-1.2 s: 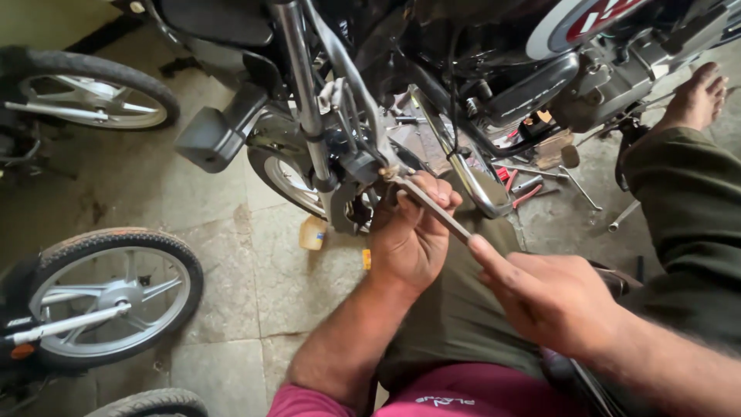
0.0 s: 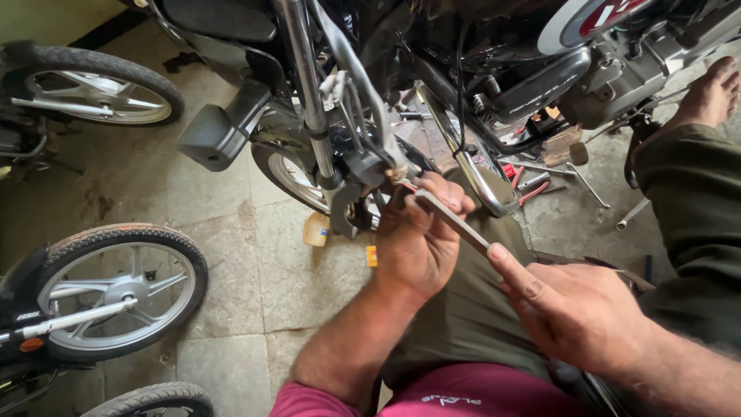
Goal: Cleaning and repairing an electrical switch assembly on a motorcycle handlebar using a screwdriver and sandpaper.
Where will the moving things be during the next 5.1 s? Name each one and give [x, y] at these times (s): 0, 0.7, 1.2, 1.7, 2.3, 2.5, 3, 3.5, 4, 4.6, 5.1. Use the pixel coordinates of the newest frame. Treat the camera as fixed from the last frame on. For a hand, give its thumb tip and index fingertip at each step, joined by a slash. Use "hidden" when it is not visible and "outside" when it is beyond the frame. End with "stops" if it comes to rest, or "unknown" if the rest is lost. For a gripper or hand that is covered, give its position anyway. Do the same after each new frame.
flat metal file: [456, 222] [419, 181] [419, 166] [445, 207] [448, 206] [428, 189] [454, 209] [483, 160] [456, 210] [409, 190] [444, 203]
small wired electrical switch: [416, 196] [419, 193] [427, 190] [418, 193] [422, 190] [424, 193] [426, 191] [426, 193] [426, 198] [401, 195] [418, 188]
right hand: [512, 297]/[493, 245] [479, 262]/[459, 207] [483, 256]/[460, 201] [494, 279]/[476, 228] [499, 277]/[479, 228] [486, 266]/[465, 214] [506, 279]/[484, 229] [514, 254]/[517, 192] [518, 283]/[498, 232] [477, 265]/[452, 215] [509, 278]/[480, 232]

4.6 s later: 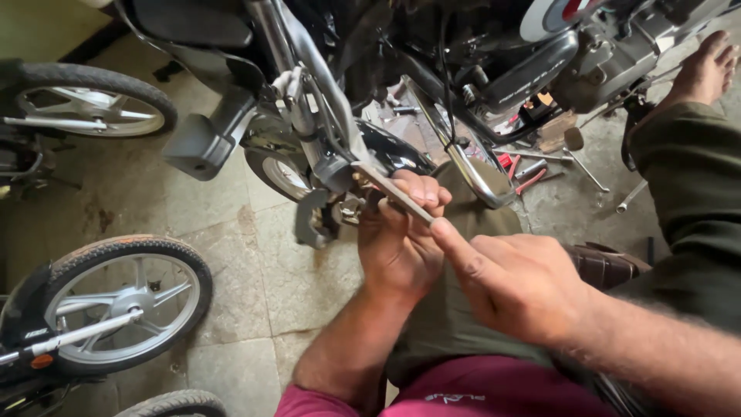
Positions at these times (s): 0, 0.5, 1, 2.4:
flat metal file: [396, 193] [433, 205] [391, 171] [455, 206]
small wired electrical switch: [387, 199] [405, 192] hidden [416, 196]
left hand: [393, 208]/[415, 193] [397, 201]/[418, 187] [407, 203]/[431, 197] [405, 200]/[420, 184]
right hand: [467, 267]/[439, 219] [501, 279]/[469, 234] [467, 251]/[437, 199] [515, 279]/[497, 229]

